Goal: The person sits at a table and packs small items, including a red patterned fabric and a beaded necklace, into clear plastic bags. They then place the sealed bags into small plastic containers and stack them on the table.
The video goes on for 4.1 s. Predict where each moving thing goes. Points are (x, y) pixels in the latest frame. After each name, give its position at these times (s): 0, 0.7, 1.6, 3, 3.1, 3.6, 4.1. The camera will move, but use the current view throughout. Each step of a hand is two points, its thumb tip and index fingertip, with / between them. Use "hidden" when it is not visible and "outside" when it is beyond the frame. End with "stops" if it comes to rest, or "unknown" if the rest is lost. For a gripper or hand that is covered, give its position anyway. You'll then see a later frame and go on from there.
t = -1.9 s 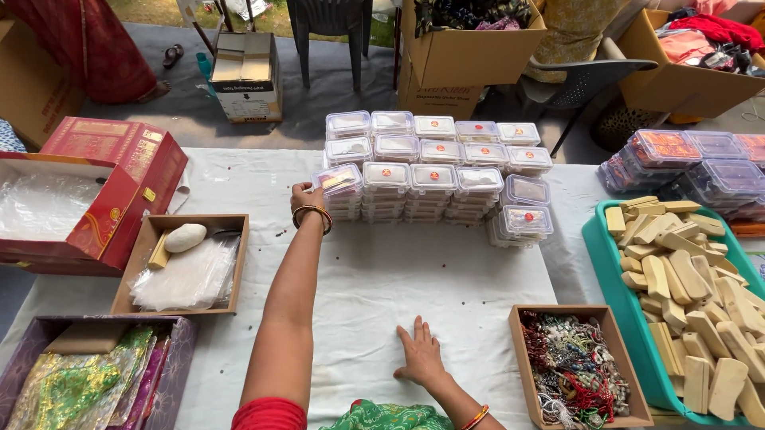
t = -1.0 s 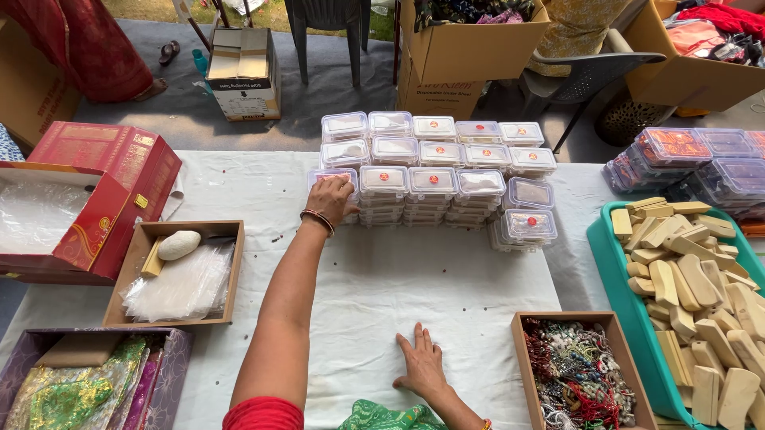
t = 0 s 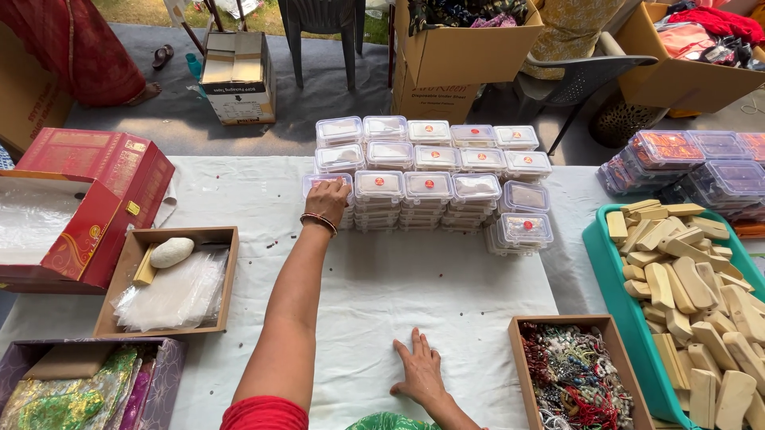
white beaded necklace: hidden hidden hidden (409, 325) (409, 324) (400, 359) (375, 333)
left hand: (344, 197)/(346, 188) (326, 307)/(315, 286) (288, 334)/(276, 316) (380, 329)/(387, 333) (380, 326)/(394, 329) (390, 362)/(380, 360) (373, 337)/(382, 322)
right hand: (392, 395)/(396, 342) (397, 370)/(401, 335) (547, 339)/(561, 334) (441, 328)/(440, 327) (429, 333)/(431, 331) (409, 363)/(401, 361) (377, 367)/(377, 363)

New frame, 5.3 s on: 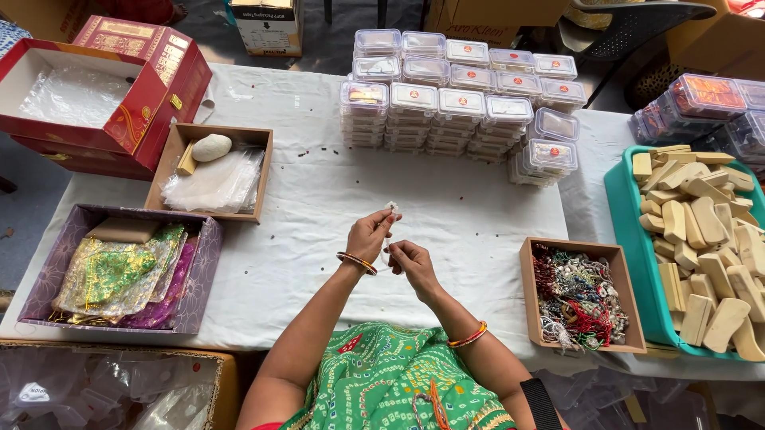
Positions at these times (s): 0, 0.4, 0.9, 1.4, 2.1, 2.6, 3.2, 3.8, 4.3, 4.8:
white beaded necklace: (391, 219) (403, 243) (387, 225) (392, 245) (389, 240) (386, 247) (380, 260) (373, 251) (372, 258) (379, 259)
left hand: (395, 217)/(401, 213) (396, 236)/(405, 247) (387, 237)/(392, 214) (391, 253)/(393, 250) (392, 242)/(394, 241) (387, 248)/(381, 252) (382, 259)/(374, 254) (370, 245)/(370, 245) (329, 215)/(319, 211) (233, 181)/(237, 180)
right hand: (396, 244)/(389, 254) (410, 231)/(410, 228) (394, 249)/(393, 240) (402, 239)/(402, 231) (403, 244)/(399, 233) (394, 252)/(392, 246) (391, 254)/(380, 248) (385, 242)/(367, 239) (386, 239)/(365, 242) (394, 235)/(373, 244)

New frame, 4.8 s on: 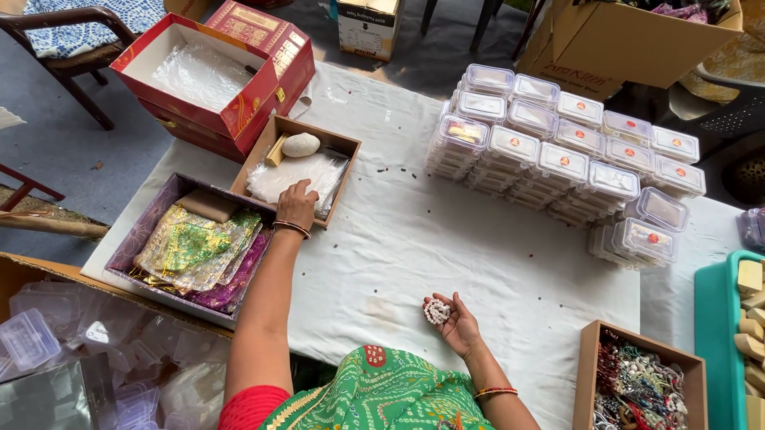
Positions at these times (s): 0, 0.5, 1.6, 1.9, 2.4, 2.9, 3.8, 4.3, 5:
small clear zip bag: hidden hidden hidden hidden (296, 182) (404, 292) (412, 302) (416, 298) (430, 299)
left hand: (311, 198)/(315, 197) (303, 188)/(303, 185) (299, 192)/(294, 190) (299, 199)/(291, 195) (299, 184)/(293, 183) (385, 295)/(387, 285) (414, 312)/(421, 300) (416, 313)/(415, 305) (429, 304)/(427, 294)
right hand: (458, 292)/(432, 293) (455, 294)/(431, 296) (457, 295)/(432, 297) (457, 295)/(433, 297) (457, 296)/(433, 298) (461, 298)/(439, 299) (459, 299)/(443, 299) (457, 298)/(442, 298) (441, 305)/(433, 306)

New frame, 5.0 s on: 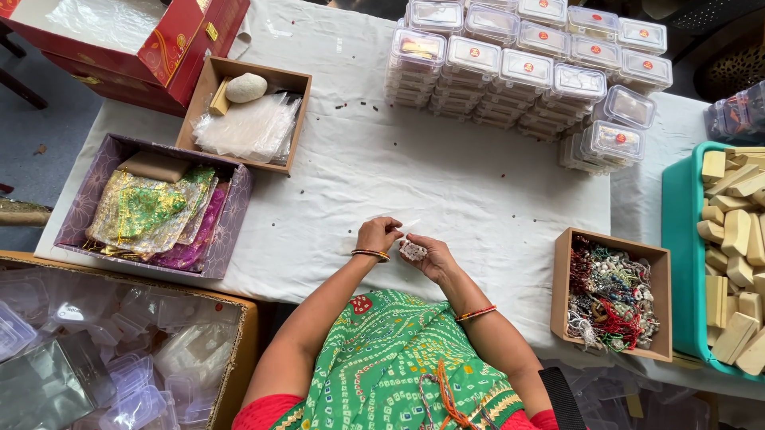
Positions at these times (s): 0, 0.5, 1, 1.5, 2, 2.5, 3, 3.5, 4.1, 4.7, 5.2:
white beaded necklace: (411, 250) (412, 252) (412, 246) (416, 232) (414, 231) (411, 230) (408, 229) (413, 225) (426, 243) (413, 225) (438, 217)
small clear zip bag: (403, 229) (401, 217) (402, 214) (385, 215) (410, 223) (415, 222) (425, 222) (423, 221) (428, 234) (440, 209) (449, 203)
left hand: (402, 234)/(399, 225) (392, 219)/(389, 218) (398, 233)/(404, 225) (406, 231)/(414, 219) (409, 224)/(416, 215) (414, 218)/(407, 194) (399, 222)/(402, 223) (402, 219)/(410, 207) (413, 236)/(423, 217) (412, 208)/(420, 196) (421, 215)/(416, 198)
right hand: (414, 233)/(406, 236) (413, 237)/(407, 238) (423, 226)/(406, 234) (437, 218)/(410, 220) (423, 229)/(423, 220) (421, 221)/(423, 217) (431, 226)/(435, 220) (438, 231)/(437, 222) (445, 231)/(445, 225) (473, 206)/(468, 199) (449, 209)/(445, 203)

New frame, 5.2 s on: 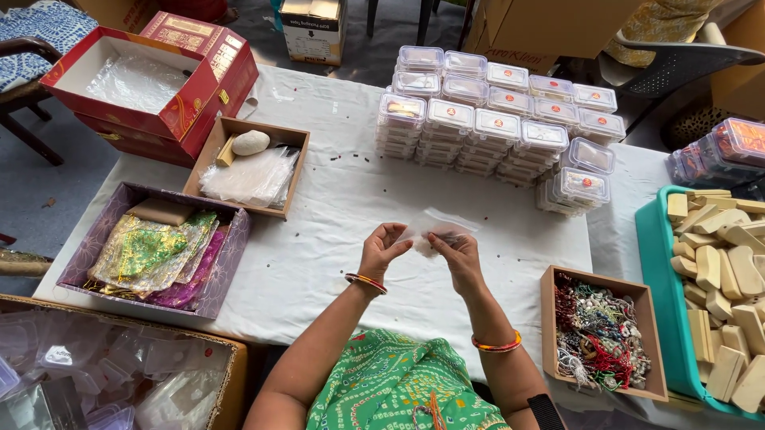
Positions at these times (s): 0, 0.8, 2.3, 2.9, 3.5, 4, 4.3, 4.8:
white beaded necklace: (426, 245) (415, 253) (413, 261) (406, 273) (427, 280) (426, 279) (411, 270) (445, 255)
small clear zip bag: (435, 232) (413, 247) (419, 260) (407, 269) (429, 280) (426, 279) (412, 269) (446, 254)
green and gold fabric pouch: (155, 242) (155, 242) (155, 242) (155, 242) (164, 233) (174, 221) (321, 220) (376, 246)
left hand: (410, 243)/(405, 228) (403, 244)/(405, 236) (405, 246)/(412, 246) (402, 265)/(398, 238) (162, 252)/(157, 235) (168, 223)/(168, 222) (302, 209)/(296, 205) (365, 253)/(353, 226)
right hand: (435, 237)/(432, 231) (430, 244)/(421, 236) (433, 246)/(429, 240) (417, 263)/(401, 245) (430, 272)/(425, 267) (430, 272)/(424, 266) (418, 266)/(420, 251) (448, 249)/(456, 236)

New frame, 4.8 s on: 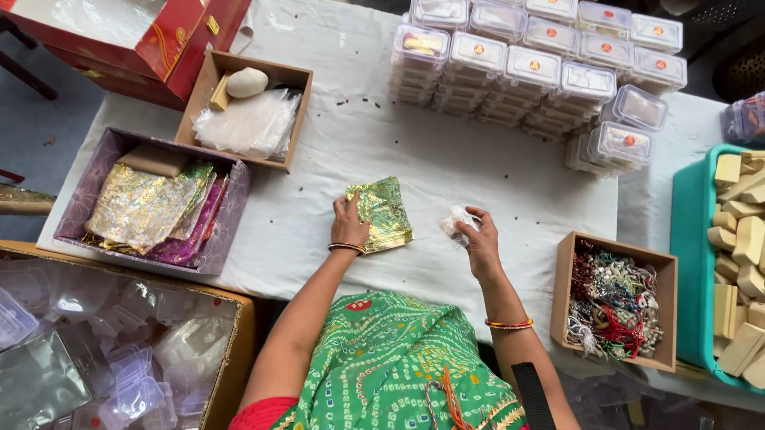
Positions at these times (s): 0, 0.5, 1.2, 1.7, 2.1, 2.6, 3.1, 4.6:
white beaded necklace: (455, 226) (418, 232) (413, 241) hidden hidden hidden hidden hidden
small clear zip bag: (457, 225) (419, 231) (414, 240) (399, 229) hidden hidden hidden hidden
green and gold fabric pouch: (381, 214) (386, 229) (383, 224) (356, 219) (363, 212) (396, 187) (392, 185) (383, 180)
left hand: (370, 219)/(357, 190) (384, 251)/(381, 240) (397, 239)/(392, 235) (385, 242)/(385, 209) (378, 234)/(388, 205) (375, 227)/(376, 202) (383, 219)/(389, 205) (380, 222)/(380, 215)
right hand: (459, 220)/(469, 206) (418, 225)/(416, 212) (410, 234)/(415, 226) (391, 229)/(404, 224) (402, 253)/(396, 238) (389, 238)/(399, 217) (394, 238)/(393, 221) (377, 224)/(377, 214)

